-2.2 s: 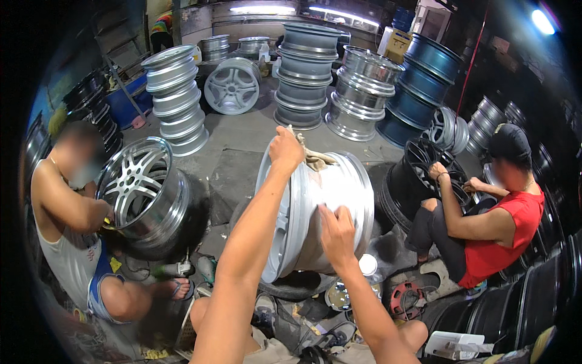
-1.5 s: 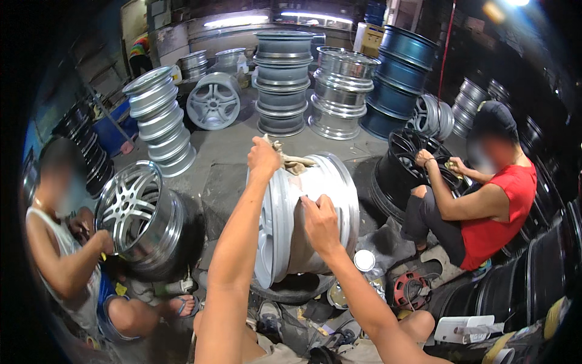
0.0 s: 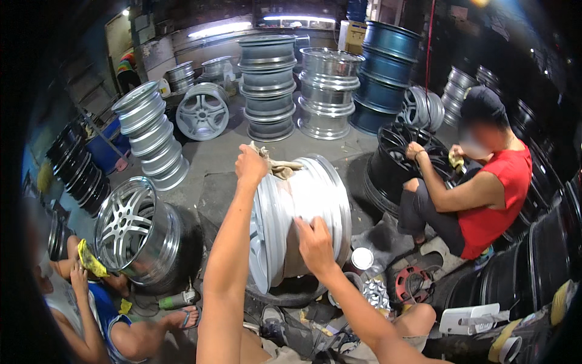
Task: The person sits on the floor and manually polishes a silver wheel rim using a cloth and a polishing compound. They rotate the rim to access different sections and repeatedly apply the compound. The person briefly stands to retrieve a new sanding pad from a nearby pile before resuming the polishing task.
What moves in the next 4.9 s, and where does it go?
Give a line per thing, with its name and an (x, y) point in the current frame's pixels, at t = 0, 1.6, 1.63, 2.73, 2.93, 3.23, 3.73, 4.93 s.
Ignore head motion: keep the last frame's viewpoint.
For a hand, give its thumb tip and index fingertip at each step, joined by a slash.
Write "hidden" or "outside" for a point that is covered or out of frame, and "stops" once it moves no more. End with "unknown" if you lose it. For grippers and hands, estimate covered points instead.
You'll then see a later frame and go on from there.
beige cloth rag: (278, 166) (279, 165) (281, 167) (277, 165) (277, 165) (281, 142) (294, 232) (300, 324)
small reddish sandpaper piece: (297, 219) (303, 203) (304, 212) (301, 217) (299, 210) (337, 282) (332, 291) (307, 307)
left hand: (260, 159)/(243, 152) (261, 157)/(244, 151) (261, 158)/(244, 152) (259, 158)/(244, 151) (258, 156)/(246, 150) (274, 144)/(276, 131) (285, 254)/(296, 234) (261, 286)/(259, 278)
right hand: (303, 230)/(299, 218) (308, 222)/(306, 215) (307, 226)/(305, 217) (304, 221)/(300, 213) (304, 221)/(300, 213) (336, 280)/(334, 276) (330, 288)/(332, 286) (305, 310)/(306, 306)

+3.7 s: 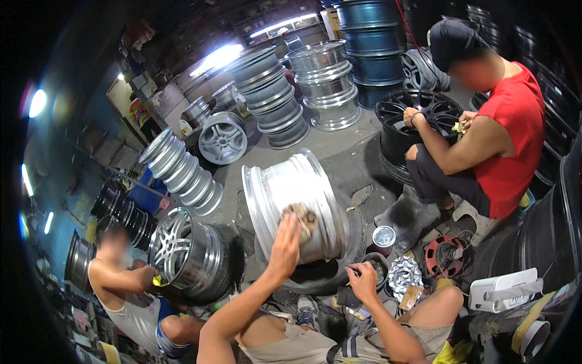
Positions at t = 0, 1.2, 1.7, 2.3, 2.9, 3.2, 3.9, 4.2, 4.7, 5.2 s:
silver wheel rim: (294, 207) (294, 207) (295, 209) (296, 208) (299, 213) (293, 221) (288, 221) (301, 206) stops
beige cloth rag: (301, 221) (334, 309) stops
small reddish sandpaper piece: (353, 272) (339, 291) (347, 295) (369, 277) (351, 296) (341, 302) hidden hidden hidden hidden
left hand: (296, 242)/(300, 223) (289, 275)/(288, 268) (275, 241)/(270, 252) (259, 213)/(267, 219) (270, 214)/(271, 220) (266, 211)/(268, 217) (247, 196)/(257, 197) (234, 218)/(235, 211) (330, 269)/(328, 266) (377, 257)/(371, 259)
right hand: (350, 269)/(353, 267) (336, 295)/(338, 291) (345, 300)/(346, 293) (364, 283)/(368, 279) (351, 300)/(352, 294) (340, 307)/(344, 303) (349, 316)/(347, 310) (346, 318)/(347, 314) (345, 319)/(346, 316) (370, 329)/(368, 325)

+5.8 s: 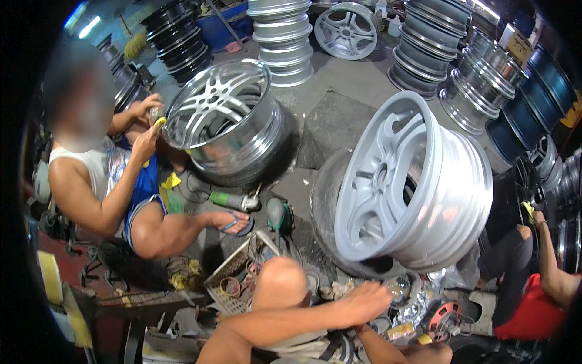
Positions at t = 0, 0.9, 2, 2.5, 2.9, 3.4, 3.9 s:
left hand: (382, 306)/(380, 301) (334, 331)/(324, 337) (200, 153)/(201, 164) (282, 57)/(275, 77) (244, 30)/(238, 44) (207, 39)/(205, 52) outside
right hand: (333, 320)/(334, 315) (397, 346)/(397, 344) (296, 35)/(300, 42) (421, 95)/(425, 100) (356, 32)/(361, 37) outside (215, 17)/(216, 19)

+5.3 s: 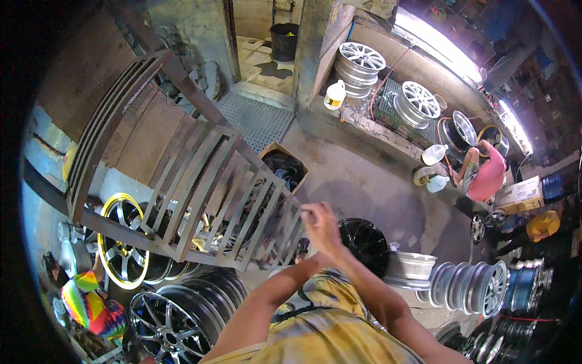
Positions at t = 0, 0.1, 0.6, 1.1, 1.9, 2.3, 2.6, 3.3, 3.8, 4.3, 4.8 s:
small reddish sandpaper piece: hidden hidden hidden (334, 101) (274, 78) (256, 72) (240, 89) hidden hidden hidden hidden
purple sandpaper piece: hidden hidden hidden hidden hidden hidden (217, 178) (239, 182) (241, 178) (238, 171) (217, 160)
purple sandpaper scrap: hidden hidden hidden hidden hidden hidden hidden hidden hidden (207, 183) (202, 162)
left hand: (338, 261)/(335, 260) (339, 243)/(338, 241) (341, 202)/(339, 200) (359, 156)/(355, 157) (270, 88)/(274, 87) (238, 105)/(242, 108) (236, 146)/(241, 146) (242, 185)/(244, 184) (244, 176)/(243, 178) (240, 172)/(241, 174) (220, 162)/(222, 161)
right hand: (310, 215)/(311, 209) (281, 215)/(281, 208) (273, 183)/(268, 175) (335, 107)/(332, 100) (298, 41)/(292, 47) (255, 73)/(254, 73) (240, 92)/(240, 92) (202, 144)/(202, 145) (215, 166)/(209, 170) (206, 178)/(206, 183) (200, 160)/(204, 161)

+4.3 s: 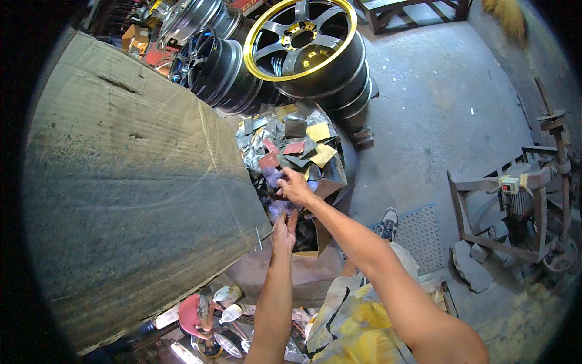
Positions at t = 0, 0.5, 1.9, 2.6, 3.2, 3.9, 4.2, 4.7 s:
purple sandpaper piece: (280, 210) (280, 206) (283, 207) (286, 209) (283, 221) (294, 237) (287, 247) (316, 252)
purple sandpaper scrap: (272, 177) (293, 190) hidden hidden hidden hidden hidden hidden
purple sandpaper piece: hidden hidden (288, 192) (288, 192) (288, 192) (274, 204) (311, 215) (325, 216)
left hand: (282, 211)/(286, 209) (282, 206)/(288, 207) (305, 197)/(309, 196) (281, 209)/(281, 218) (283, 227)/(282, 229) (282, 241)/(287, 245) (275, 229)/(291, 237) (318, 226)/(320, 222)
right hand: (278, 180)/(278, 176) (296, 190)/(294, 192) (296, 140)/(299, 139) (278, 163)/(280, 151) (276, 163)/(279, 165) (283, 203)/(286, 202) (323, 202)/(322, 205) (336, 217)/(337, 216)

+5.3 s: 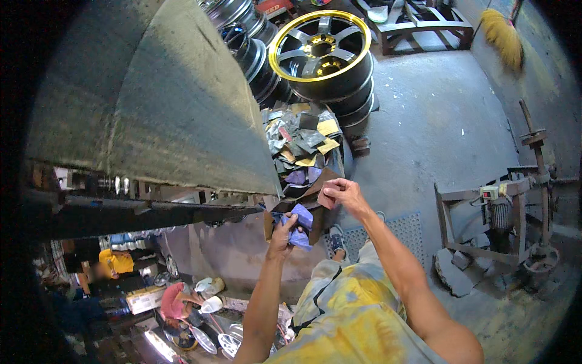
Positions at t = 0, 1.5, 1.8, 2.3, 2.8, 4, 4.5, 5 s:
small reddish sandpaper piece: (326, 198) (305, 162) hidden hidden hidden hidden hidden hidden
purple sandpaper piece: (299, 239) (286, 306) (292, 306) (305, 316) (314, 322) (281, 329) (228, 314) (188, 282)
left hand: (295, 216)/(295, 215) (289, 292)/(288, 294) (294, 290)/(290, 293) (298, 315)/(295, 318) (304, 313)/(304, 312) (273, 318)/(278, 320) (223, 305)/(227, 306) (185, 271)/(188, 272)
right hand: (328, 190)/(326, 184) (309, 156)/(311, 152) (284, 139)/(291, 134) (292, 122)/(295, 125) (379, 221)/(386, 221) (259, 220)/(269, 215) (244, 235)/(254, 230) (223, 220)/(228, 216)

